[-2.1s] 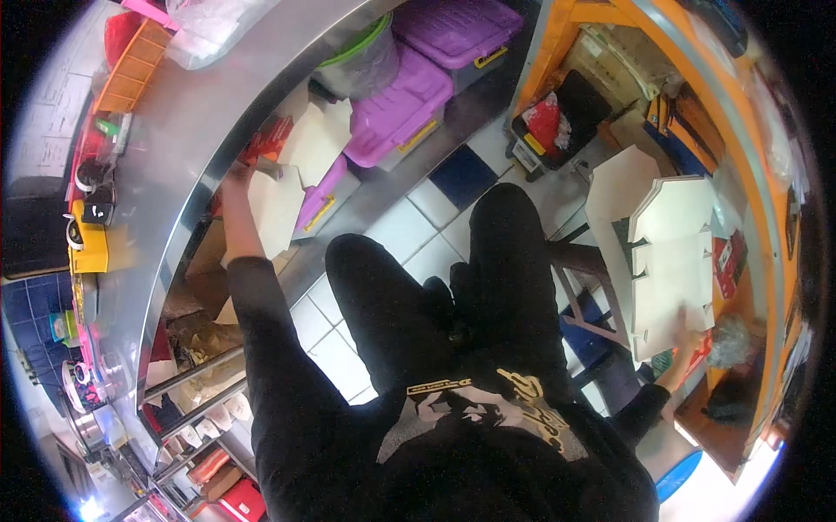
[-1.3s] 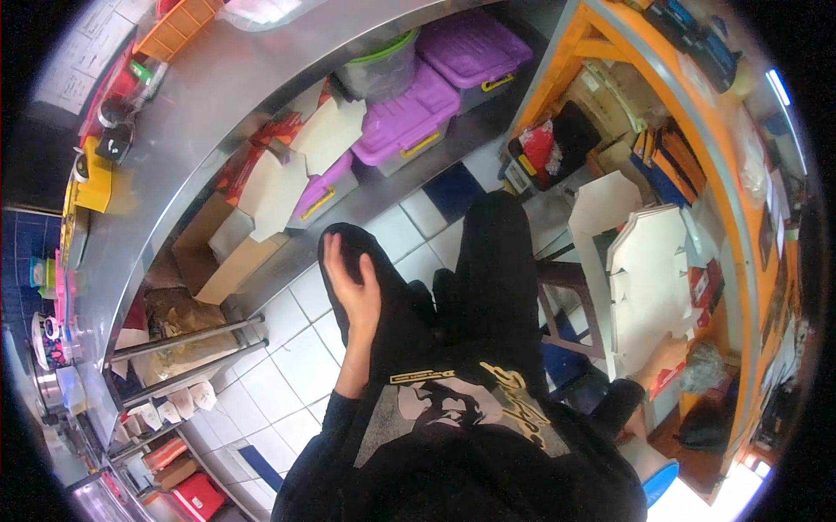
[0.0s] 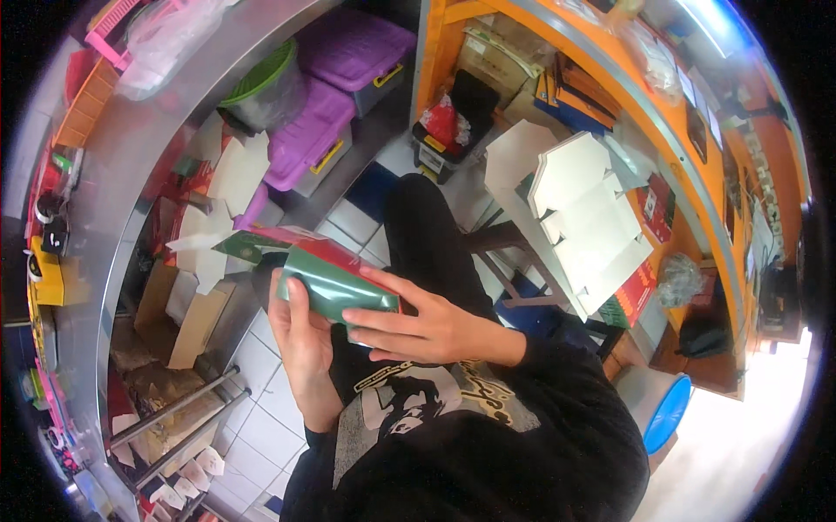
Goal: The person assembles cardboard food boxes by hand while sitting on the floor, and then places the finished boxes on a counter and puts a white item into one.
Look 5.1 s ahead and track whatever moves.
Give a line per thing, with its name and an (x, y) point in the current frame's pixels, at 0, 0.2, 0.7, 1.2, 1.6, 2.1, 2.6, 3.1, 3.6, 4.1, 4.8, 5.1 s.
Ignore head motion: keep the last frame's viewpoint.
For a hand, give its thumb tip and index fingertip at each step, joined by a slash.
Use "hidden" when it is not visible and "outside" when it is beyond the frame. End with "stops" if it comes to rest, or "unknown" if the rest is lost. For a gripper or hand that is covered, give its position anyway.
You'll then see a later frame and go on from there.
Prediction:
red and green cardboard food box: (320, 274) (322, 276) (345, 281) (366, 319) (373, 325) (351, 245) (341, 297) (351, 318) (349, 319) (303, 276) (294, 300) (304, 310)
left hand: (292, 284)/(300, 262) (286, 283)/(301, 270) (389, 319)/(376, 287) (424, 375)/(427, 361) (385, 351)/(371, 325) (344, 388)/(344, 325) (376, 331)/(372, 324) (388, 335)/(383, 333) (395, 337)/(388, 328) (307, 294)/(291, 275) (319, 306)/(286, 284) (347, 310)/(315, 284)
right hand: (379, 352)/(361, 329) (382, 351)/(363, 332) (387, 308)/(363, 266) (403, 342)/(376, 326) (414, 379)/(380, 355) (464, 185)/(442, 161) (401, 301)/(397, 286) (390, 314)/(370, 300) (393, 323)/(375, 318) (360, 332)/(347, 315) (363, 308)/(340, 299) (358, 317)/(336, 302)

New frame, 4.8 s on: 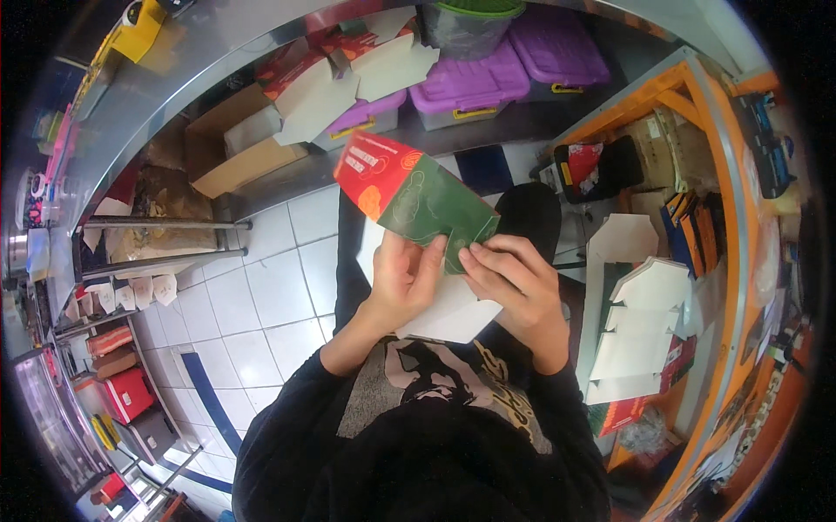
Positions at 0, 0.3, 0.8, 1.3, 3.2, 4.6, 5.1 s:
red and green cardboard food box: (421, 222) (420, 236) (424, 215) (442, 228) hidden hidden hidden
left hand: (438, 244)/(427, 202) (451, 264)/(447, 222) (471, 283)/(477, 256) (422, 253)/(380, 181) (390, 241)/(358, 207) (319, 422)/(324, 419) (253, 450)/(263, 446)
right hand: (474, 275)/(470, 255) (467, 280)/(473, 257) (487, 261)/(494, 227) (539, 268)/(516, 219) (510, 209)/(509, 214) (175, 403)/(197, 404) (134, 474)/(148, 477)

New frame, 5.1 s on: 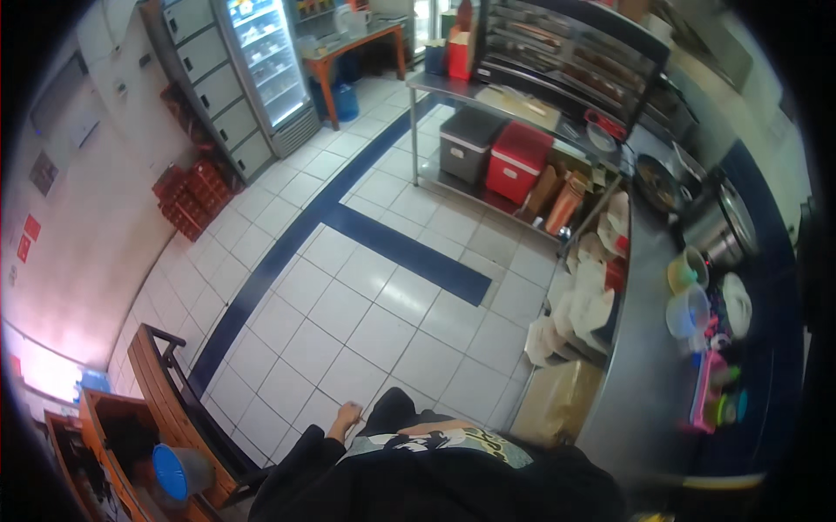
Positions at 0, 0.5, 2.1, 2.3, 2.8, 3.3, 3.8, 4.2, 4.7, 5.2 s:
red and green cardboard food box: hidden hidden (456, 14) (456, 14) (457, 13) (460, 13) (446, 21) (474, 152) (477, 198) (510, 195)
left hand: (363, 409)/(360, 410) (334, 348)/(338, 361) (364, 91)/(370, 98) (380, 105)/(378, 113) (420, 50)/(422, 41) (452, 30)/(451, 21) (432, 26)/(427, 20) (476, 140)/(483, 141) (545, 170)/(547, 170) (548, 147)/(542, 143)
right hand: (412, 441)/(399, 444) (474, 291)/(472, 294) (434, 88)/(433, 92) (434, 86)/(436, 89) (451, 19)/(452, 19) (457, 19)/(457, 19) (440, 30)/(440, 29) (459, 160)/(468, 166) (476, 206)/(476, 207) (505, 182)/(510, 182)

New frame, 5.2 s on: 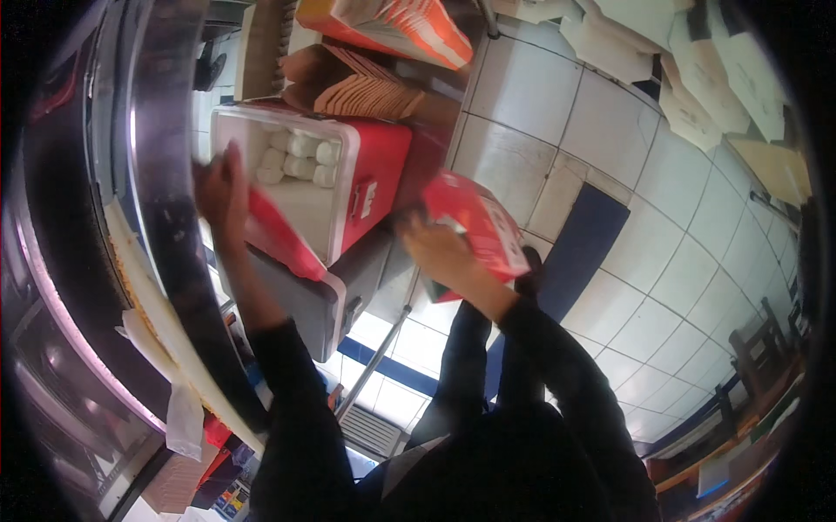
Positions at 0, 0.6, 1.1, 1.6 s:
red and green cardboard food box: (470, 232) (405, 206) (466, 212) (452, 228)
red cooler with hinged lid: (313, 183) (302, 192) (340, 195) (347, 182)
left hand: (249, 142)/(246, 158) (207, 316)/(200, 306) (284, 350)/(261, 343) (307, 177)/(299, 156)
right hand: (422, 244)/(415, 224) (343, 226)/(337, 220) (401, 241)/(390, 231) (396, 254)/(384, 239)

